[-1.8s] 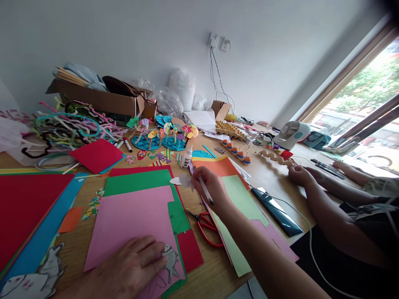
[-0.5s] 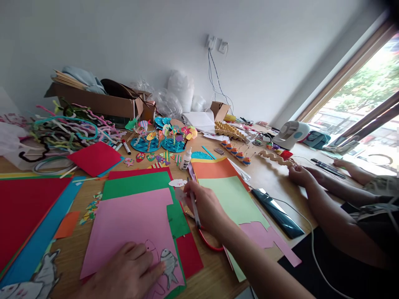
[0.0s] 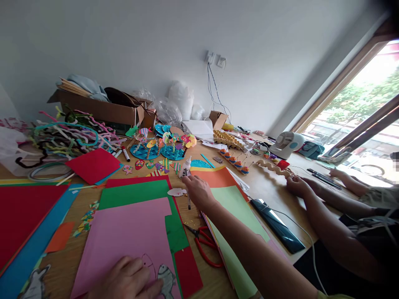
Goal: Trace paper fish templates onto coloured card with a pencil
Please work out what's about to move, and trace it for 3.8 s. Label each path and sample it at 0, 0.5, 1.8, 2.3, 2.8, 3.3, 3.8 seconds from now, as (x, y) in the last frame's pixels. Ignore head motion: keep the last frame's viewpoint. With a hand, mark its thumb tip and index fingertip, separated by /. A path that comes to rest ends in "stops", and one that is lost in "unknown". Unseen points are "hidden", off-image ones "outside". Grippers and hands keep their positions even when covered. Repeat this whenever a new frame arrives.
grey pen: (188, 193) (178, 202) (177, 200) (176, 198) (185, 186) (220, 205) (210, 280)
small white paper fish template: (182, 174) hidden hidden hidden hidden hidden (182, 193)
paper fish template with scales: (166, 282) (166, 282) hidden (178, 290) (169, 226) (186, 185) (186, 187)
black-outlined paper fish template: (177, 192) (173, 193) (173, 190) (173, 190) (184, 179) (218, 197) (185, 256)
right hand: (188, 187)/(182, 185) (177, 195)/(175, 192) (176, 195)/(174, 189) (174, 195)/(174, 187) (186, 180)/(182, 178) (211, 195)/(209, 195) (200, 259)/(195, 261)

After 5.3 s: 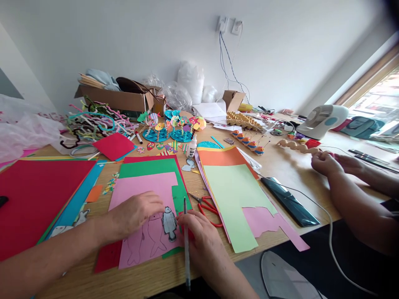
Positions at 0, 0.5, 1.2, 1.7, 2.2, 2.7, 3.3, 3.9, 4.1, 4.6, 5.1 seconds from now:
grey pen: (186, 243) (195, 245) (193, 251) (193, 250) (181, 235) (192, 235) (188, 241) (177, 225) (177, 227) (177, 230) (189, 233)
left hand: (156, 209)/(166, 217) (147, 231)/(170, 225) (147, 230)/(171, 228) (147, 226)/(169, 227) (155, 225)/(174, 230) (150, 224)/(171, 226) (146, 219)/(168, 218) (148, 216)/(167, 217) (148, 217)/(167, 217) (155, 221)/(172, 228) (148, 216)/(168, 214)
right hand: (187, 230)/(176, 230) (189, 231)/(184, 229) (185, 232)/(181, 234) (185, 235)/(181, 234) (178, 230)/(169, 222) (185, 232)/(180, 221) (184, 234)/(177, 225) (181, 223)/(167, 214) (181, 224)/(167, 216) (178, 227)/(168, 217) (186, 228)/(180, 217)

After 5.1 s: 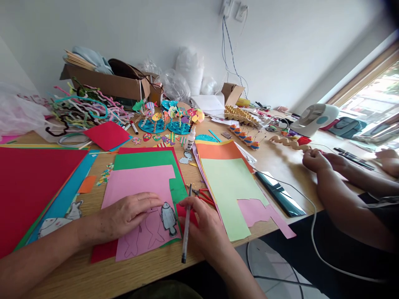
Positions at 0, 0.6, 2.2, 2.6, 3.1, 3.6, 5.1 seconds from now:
grey pen: (187, 223) (181, 236) (189, 203) (181, 204) (176, 208) (191, 233) (187, 235)
left hand: (145, 207)/(166, 205) (164, 216)/(167, 212) unknown
right hand: (183, 219)/(178, 209) (178, 234)/(173, 222) (177, 198)/(179, 191) (173, 201)/(172, 196) (173, 202)/(169, 198) (184, 224)/(183, 222) (181, 229)/(178, 223)

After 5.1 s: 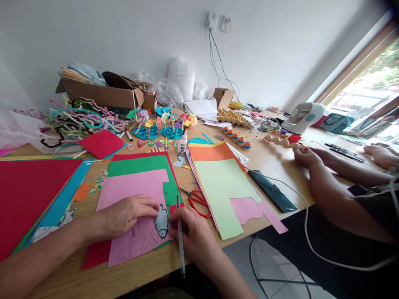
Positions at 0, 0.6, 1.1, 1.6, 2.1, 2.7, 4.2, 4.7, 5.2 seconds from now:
grey pen: (180, 236) (184, 233) (209, 228) (196, 231) (202, 237) (245, 251) hidden (347, 241) (232, 244)
black-outlined paper fish template: (162, 221) (161, 221) (168, 165) (180, 160) stops
light green card sheet: (222, 189) (222, 189) (222, 189) (222, 189) (222, 189) (222, 189) hidden (190, 204) (134, 202)
pink card with fish outlines: (132, 208) (132, 208) (132, 208) (132, 208) (133, 208) (134, 207) (108, 204) stops
left hand: (142, 213)/(164, 221) (154, 217)/(162, 209) (164, 163)/(165, 161) (175, 159)/(174, 156) unknown
right hand: (175, 231)/(171, 224) (175, 229)/(175, 225) (197, 215)/(194, 218) (192, 223)/(187, 227) (197, 225)/(192, 226) (234, 241)/(237, 228) unknown

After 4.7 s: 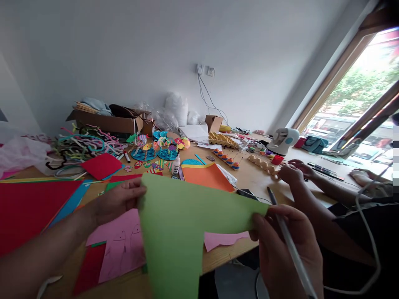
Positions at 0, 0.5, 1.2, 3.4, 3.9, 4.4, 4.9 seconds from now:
grey pen: (289, 241) (214, 257) (188, 248) (197, 211) (183, 208) (180, 208) (178, 206)
light green card sheet: (181, 223) (129, 221) (130, 224) (146, 216) (147, 213) (145, 214) (144, 214)
left hand: (151, 189)/(155, 186) (140, 172)/(143, 170) (147, 188)/(151, 187) unknown
right hand: (257, 213)/(268, 211) (196, 253)/(200, 244) (180, 247)/(177, 246) (181, 209)/(186, 206) (179, 208)/(176, 200) (178, 205)/(173, 199) (176, 204)/(171, 198)

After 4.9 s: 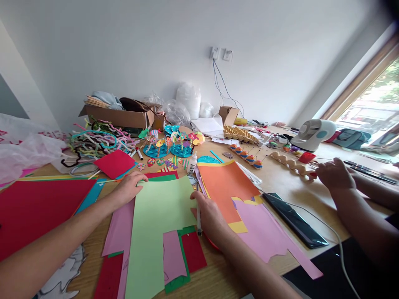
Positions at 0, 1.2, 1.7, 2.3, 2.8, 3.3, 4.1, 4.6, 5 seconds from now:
grey pen: (198, 213) (199, 211) (203, 208) (212, 262) (218, 274) (218, 272) (215, 272) (216, 277) (190, 285)
grey paper whale-shaped template: (61, 275) (61, 275) (61, 275) (63, 272) (54, 278) (61, 282) (58, 276) (53, 227) (140, 256)
left hand: (140, 186)/(147, 183) (138, 196)/(144, 199) (110, 233)/(123, 233) (35, 283)/(68, 263) (49, 270)/(55, 270) (46, 268)/(69, 267) (18, 283)/(30, 276) (37, 221)/(44, 228) (135, 243)/(142, 240)
right hand: (196, 209)/(189, 202) (196, 210)/(189, 203) (198, 205)/(195, 201) (199, 245)/(195, 243) (202, 261)/(197, 259) (202, 261)/(197, 258) (200, 264)/(196, 262) (201, 262)/(196, 263) (179, 269)/(170, 267)

